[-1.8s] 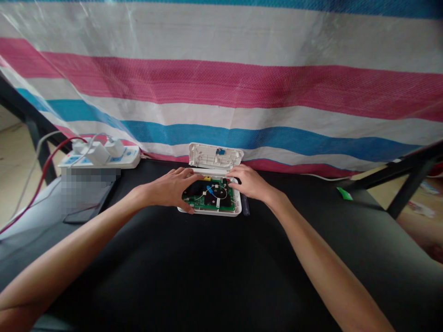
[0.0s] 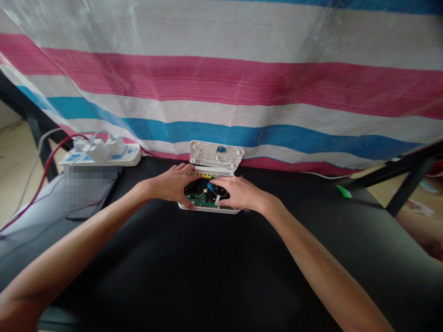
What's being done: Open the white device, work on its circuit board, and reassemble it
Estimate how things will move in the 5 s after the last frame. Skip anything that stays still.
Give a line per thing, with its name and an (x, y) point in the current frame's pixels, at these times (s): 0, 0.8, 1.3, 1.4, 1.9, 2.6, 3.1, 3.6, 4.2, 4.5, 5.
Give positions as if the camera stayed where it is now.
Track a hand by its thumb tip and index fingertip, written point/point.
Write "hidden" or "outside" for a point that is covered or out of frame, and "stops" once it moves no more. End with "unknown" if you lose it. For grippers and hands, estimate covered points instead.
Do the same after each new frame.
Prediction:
left hand: (194, 211)/(205, 178) (194, 210)/(207, 177) (193, 210)/(206, 174) (193, 210)/(206, 174) (193, 210)/(206, 175) (193, 209)/(207, 175) (191, 211)/(207, 174) (190, 211)/(207, 175) (188, 210)/(207, 172) (188, 210)/(209, 175) (190, 212)/(206, 169)
right hand: (217, 202)/(209, 184) (220, 202)/(216, 185) (221, 200)/(220, 182) (220, 200)/(220, 182) (219, 203)/(221, 187) (220, 200)/(215, 185) (214, 202)/(206, 184) (214, 202)/(210, 184) (214, 201)/(214, 183) (213, 200)/(214, 181) (218, 199)/(222, 180)

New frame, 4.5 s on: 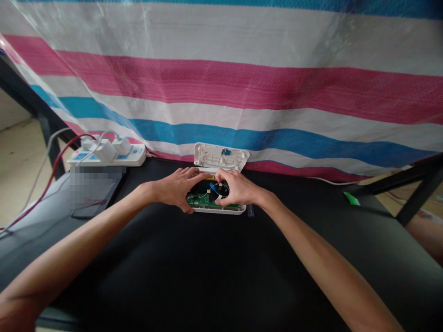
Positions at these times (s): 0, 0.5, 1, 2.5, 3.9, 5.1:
left hand: (191, 212)/(213, 177) (194, 214)/(210, 171) (205, 210)/(219, 170) (197, 213)/(211, 176) (197, 213)/(210, 176) (200, 203)/(209, 176)
right hand: (217, 202)/(218, 184) (222, 202)/(227, 182) (222, 215)/(217, 174) (218, 208)/(211, 182) (220, 202)/(225, 184) (217, 204)/(213, 183)

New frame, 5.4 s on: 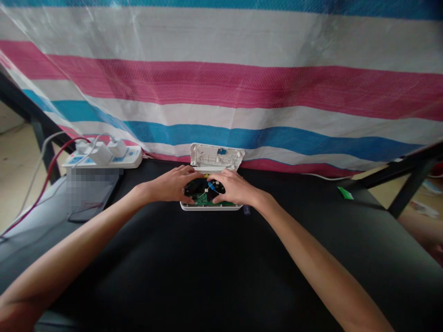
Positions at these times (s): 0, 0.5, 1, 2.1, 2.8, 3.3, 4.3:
left hand: (193, 200)/(205, 176) (191, 198)/(203, 177) (195, 212)/(208, 176) (192, 211)/(207, 177) (192, 211)/(206, 178) (194, 211)/(207, 177) (190, 212)/(204, 174)
right hand: (214, 203)/(207, 182) (217, 203)/(213, 185) (218, 203)/(221, 186) (218, 201)/(221, 183) (216, 202)/(219, 186) (217, 202)/(213, 185) (208, 202)/(203, 182)

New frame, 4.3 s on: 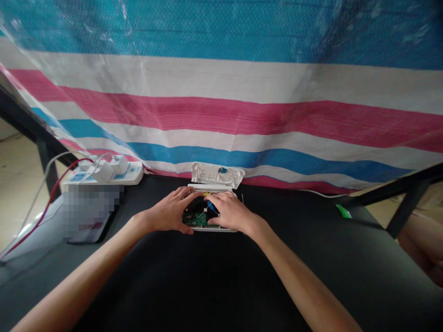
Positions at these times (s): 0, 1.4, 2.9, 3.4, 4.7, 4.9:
green circuit board: (208, 212) (210, 212) (228, 197) (209, 215) stops
left hand: (190, 234)/(204, 194) (191, 233)/(200, 189) (191, 231)/(201, 187) (187, 234)/(193, 183) (187, 234)/(198, 193) (186, 234)/(198, 196)
right hand: (209, 223)/(203, 202) (209, 222)/(214, 202) (236, 206)/(239, 191) (212, 228)/(214, 206) (205, 224)/(206, 203) (205, 225)/(207, 205)

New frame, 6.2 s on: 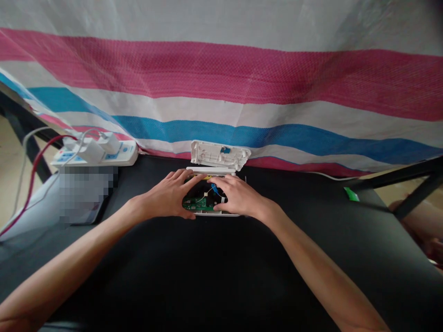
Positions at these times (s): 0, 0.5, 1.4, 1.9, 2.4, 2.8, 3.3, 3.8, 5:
left hand: (193, 216)/(208, 175) (195, 215)/(207, 177) (193, 215)/(206, 181) (192, 215)/(200, 189) (193, 215)/(204, 182) (193, 215)/(204, 182) (192, 215)/(204, 182) (192, 216)/(200, 187) (193, 218)/(204, 182)
right hand: (215, 208)/(206, 183) (215, 207)/(217, 196) (215, 207)/(222, 194) (216, 207)/(222, 193) (208, 210)/(211, 191) (204, 207)/(210, 189) (206, 207)/(211, 190) (205, 207)/(210, 190) (216, 208)/(209, 186)

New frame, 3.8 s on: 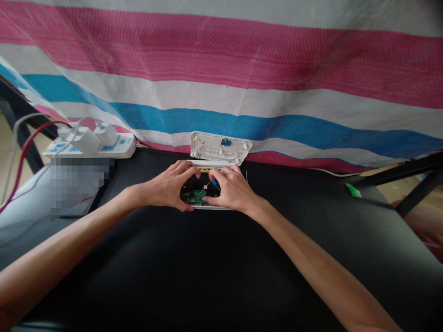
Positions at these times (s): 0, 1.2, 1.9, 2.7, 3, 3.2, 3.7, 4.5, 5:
left hand: (190, 209)/(199, 179) (192, 211)/(203, 174) (190, 210)/(202, 176) (190, 209)/(196, 184) (191, 209)/(196, 184) (190, 209)/(198, 183) (192, 210)/(204, 175) (191, 208)/(206, 167) (200, 208)/(209, 165)
right hand: (204, 199)/(210, 182) (216, 201)/(208, 179) (219, 202)/(223, 186) (220, 201)/(222, 183) (218, 201)/(220, 184) (217, 201)/(218, 185) (214, 201)/(214, 187) (220, 201)/(221, 180) (221, 203)/(228, 182)

